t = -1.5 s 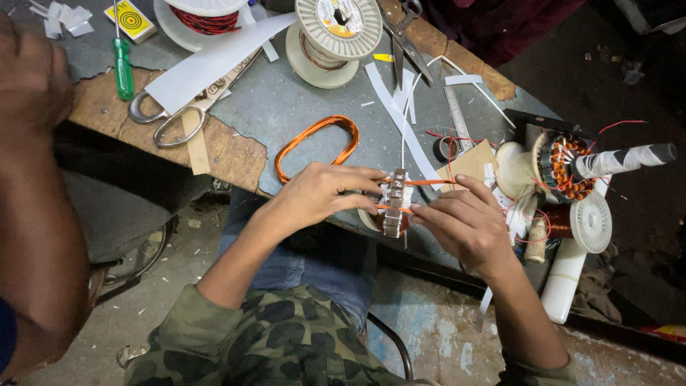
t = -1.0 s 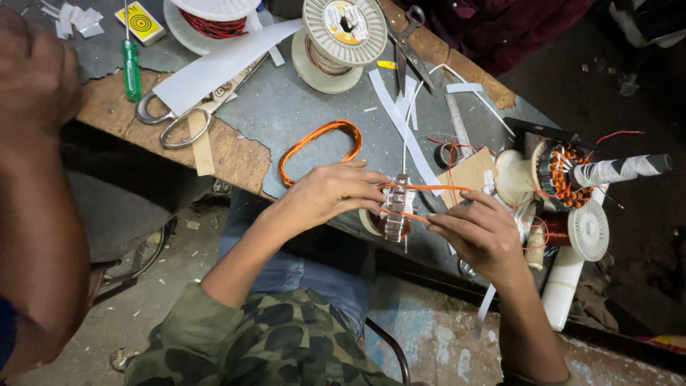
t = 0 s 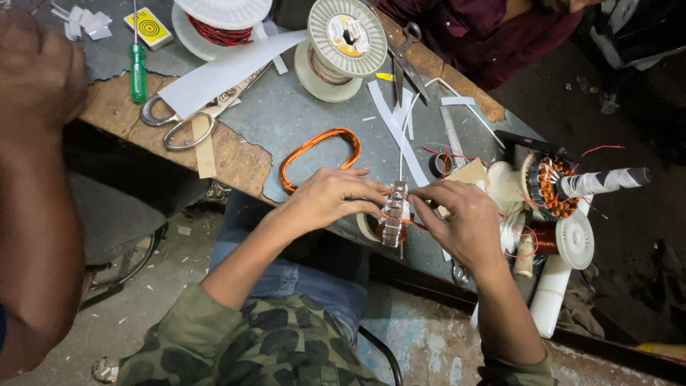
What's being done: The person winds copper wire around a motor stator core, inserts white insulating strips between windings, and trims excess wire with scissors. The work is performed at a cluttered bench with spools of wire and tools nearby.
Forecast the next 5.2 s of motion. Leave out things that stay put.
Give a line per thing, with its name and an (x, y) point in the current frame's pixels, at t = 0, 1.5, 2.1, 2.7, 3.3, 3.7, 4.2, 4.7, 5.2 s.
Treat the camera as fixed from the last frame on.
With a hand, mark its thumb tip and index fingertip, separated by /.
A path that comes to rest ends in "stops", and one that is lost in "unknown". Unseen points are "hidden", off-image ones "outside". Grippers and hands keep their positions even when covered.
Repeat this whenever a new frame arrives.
small metal stator core: (394, 214) (392, 216) (394, 216) (395, 214) (396, 211) (405, 218) (408, 235) stops
copper wire coil: (413, 208) (427, 211) (430, 214) (431, 212) (432, 214) (440, 223) (442, 230) (446, 230) (441, 233)
left hand: (376, 214)/(385, 199) (376, 215)/(387, 198) (376, 211)/(387, 198) (368, 211)/(387, 201) (415, 207)/(411, 163) (396, 202)/(413, 183) (402, 210)/(415, 207) (421, 240)/(424, 215) (413, 238)/(413, 215)
right hand: (414, 201)/(417, 195) (440, 238)/(447, 219) (446, 241)/(452, 225) (447, 242)/(453, 226) (436, 244)/(441, 228) (448, 259)/(454, 242) (455, 259)/(459, 249) (456, 260)/(459, 248) (452, 269)/(456, 254)

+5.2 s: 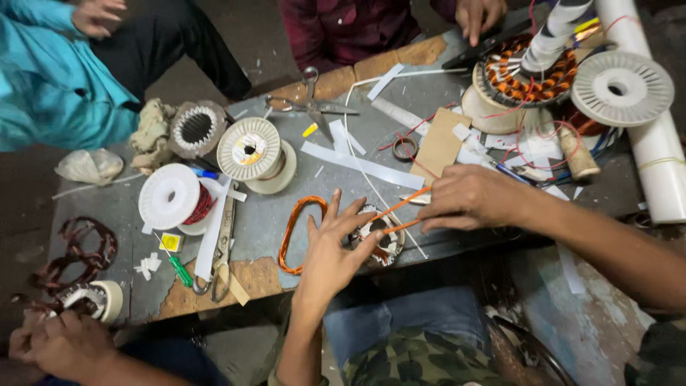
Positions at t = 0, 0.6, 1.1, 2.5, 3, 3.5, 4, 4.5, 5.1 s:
small metal stator core: (379, 236) (376, 239) (368, 242) (359, 229) (358, 228) (354, 231) (348, 236) (332, 245) (342, 239)
copper wire coil: (399, 212) (401, 195) (386, 204) (347, 225) (343, 225) (339, 225) (333, 221) (322, 225) (337, 230)
left hand: (378, 236)/(371, 215) (376, 234)/(372, 215) (370, 235)/(356, 204) (348, 248)/(343, 239) (343, 251)/(339, 239) (341, 242)/(332, 231) (332, 237)/(319, 223) (321, 232)/(312, 217) (319, 232)/(316, 220)
right hand: (430, 232)/(424, 217) (388, 214)/(381, 197) (379, 221)/(373, 213) (372, 237)/(363, 226) (366, 238)/(358, 226) (374, 239)/(356, 230) (364, 240)/(350, 231) (339, 242)/(318, 234) (350, 221)/(342, 209)

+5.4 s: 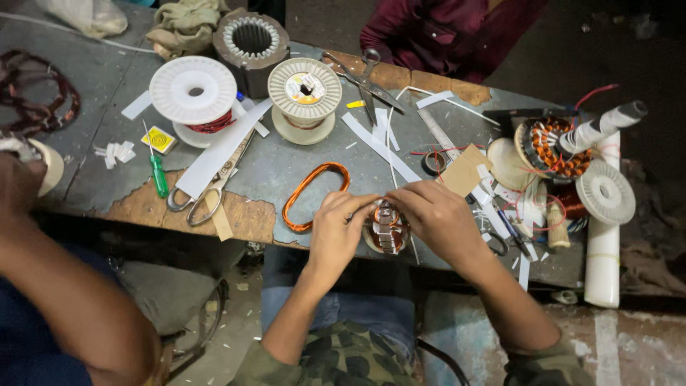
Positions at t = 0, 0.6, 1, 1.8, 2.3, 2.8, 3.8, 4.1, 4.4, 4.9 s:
small metal stator core: (387, 227) (382, 224) (387, 224) (389, 225) (404, 237) (411, 233) (424, 227) (434, 220) (442, 227) (440, 228)
copper wire coil: (386, 210) (381, 204) (390, 207) (393, 214) (407, 220) (421, 226) (432, 221) (440, 214) (450, 216) (441, 217)
left hand: (372, 205)/(377, 194) (374, 209)/(378, 200) (372, 202)/(369, 198) (382, 215)/(384, 207) (406, 212)/(397, 182) (407, 216)/(414, 194) (417, 200)/(424, 193) (446, 238)/(445, 197) (447, 237)/(448, 220) (449, 236)/(448, 224)
right hand: (396, 206)/(393, 192) (395, 205)/(396, 196) (399, 204)/(403, 200) (403, 205)/(405, 201) (406, 214)/(409, 203) (422, 219)/(415, 203) (472, 215)/(457, 209) (490, 207)/(456, 196) (479, 219)/(458, 199) (456, 221)/(444, 223)

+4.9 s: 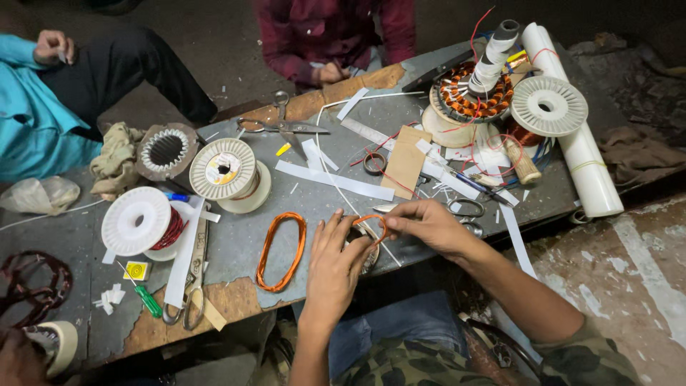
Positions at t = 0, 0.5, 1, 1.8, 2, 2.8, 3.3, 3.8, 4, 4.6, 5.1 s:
small metal stator core: (362, 247) (361, 246) (361, 247) (357, 247) (353, 249) (353, 245) (339, 255) (338, 252) (339, 246) stops
copper wire coil: (369, 229) (369, 231) (369, 226) (363, 234) (360, 236) (350, 233) (326, 240) stops
left hand: (373, 250)/(368, 238) (372, 250)/(367, 239) (369, 248)/(367, 237) (363, 250)/(337, 221) (359, 245)/(340, 229) (348, 247)/(318, 216) (319, 234)/(323, 218) (306, 259)/(315, 237) (316, 268)/(316, 250) (312, 266)/(310, 253) (317, 262)/(309, 253)
right hand: (390, 223)/(385, 227) (391, 222)/(385, 213) (475, 174)/(474, 155) (414, 198)/(397, 209) (414, 208)/(385, 209) (386, 223)/(355, 203) (336, 255)/(314, 218) (345, 242)/(337, 237) (342, 245)/(334, 242) stops

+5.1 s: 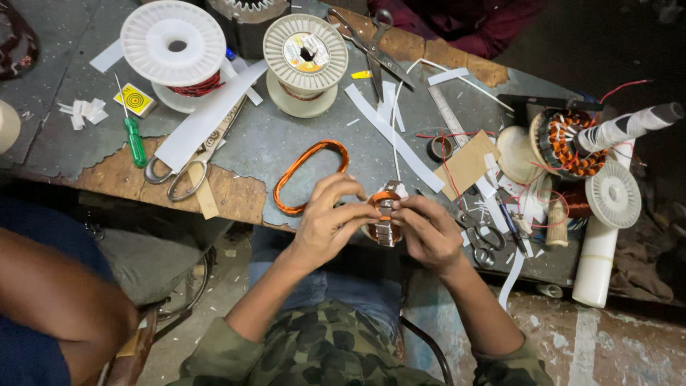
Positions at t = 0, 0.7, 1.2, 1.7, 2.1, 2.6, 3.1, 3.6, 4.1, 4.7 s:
small metal stator core: (387, 214) (386, 216) (386, 212) (382, 204) (392, 201) stops
copper wire coil: (384, 203) (384, 203) (386, 198) (382, 194) (394, 192) stops
steel scissors with dark handles: (469, 224) (469, 224) (469, 224) (469, 224) (469, 224) (500, 227) (464, 304) (446, 284) (451, 273) (453, 278)
left hand: (369, 221)/(371, 210) (368, 220)/(369, 211) (367, 216)/(367, 206) (369, 211)/(378, 196) (410, 250)/(430, 235) (472, 277)/(491, 257) (471, 238)/(471, 225) (466, 235)/(462, 219) (461, 231)/(463, 221) (467, 234)/(465, 216)
right hand: (396, 215)/(398, 209) (399, 215)/(400, 208) (400, 213)/(399, 209) (410, 228)/(403, 210) (515, 259)/(522, 227) (535, 268)/(541, 224) (455, 326)/(465, 291) (435, 307)/(445, 266) (441, 296)/(449, 259) (437, 304)/(448, 263)

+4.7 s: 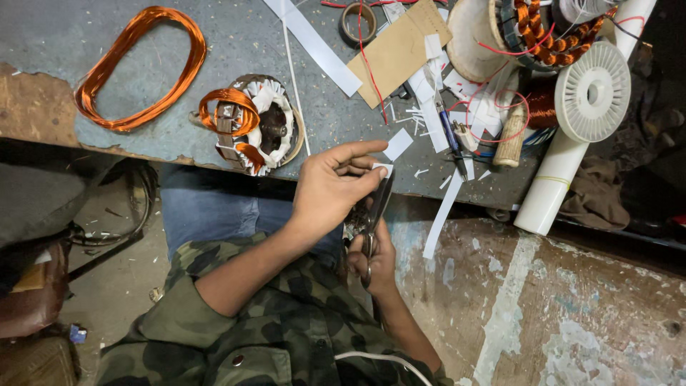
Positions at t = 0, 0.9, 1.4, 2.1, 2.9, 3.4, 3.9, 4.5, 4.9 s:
small metal stator core: (255, 125) (255, 125) (255, 125) (255, 125) (255, 125) (264, 117) (275, 119) (280, 122) (283, 126)
copper wire coil: (229, 113) (229, 113) (229, 113) (229, 113) (229, 113) (233, 97) (244, 97) (248, 100) (252, 105)
steel scissors with dark handles: (373, 223) (428, 189) (369, 129) (360, 115) (360, 115) (360, 115) (360, 115) hidden hidden
short white insulating strip: (383, 169) (391, 181) (344, 209) (346, 205) (329, 205) (317, 122) (311, 118) (306, 117) (312, 121)
left hand: (380, 172)/(382, 147) (368, 185)/(376, 169) (315, 211)/(321, 189) (296, 213)/(306, 196) (281, 199)/(281, 189) (222, 140)/(210, 116) (215, 129)/(208, 110) (217, 131)/(210, 112) (217, 133)/(210, 117)
right hand: (349, 252)/(373, 204) (396, 214)/(443, 173) (379, 172)/(388, 148) (317, 216)/(332, 194) (311, 207)/(314, 199) (290, 127)/(281, 110) (275, 124)/(259, 107) (280, 128)/(260, 110) (282, 127)/(275, 115)

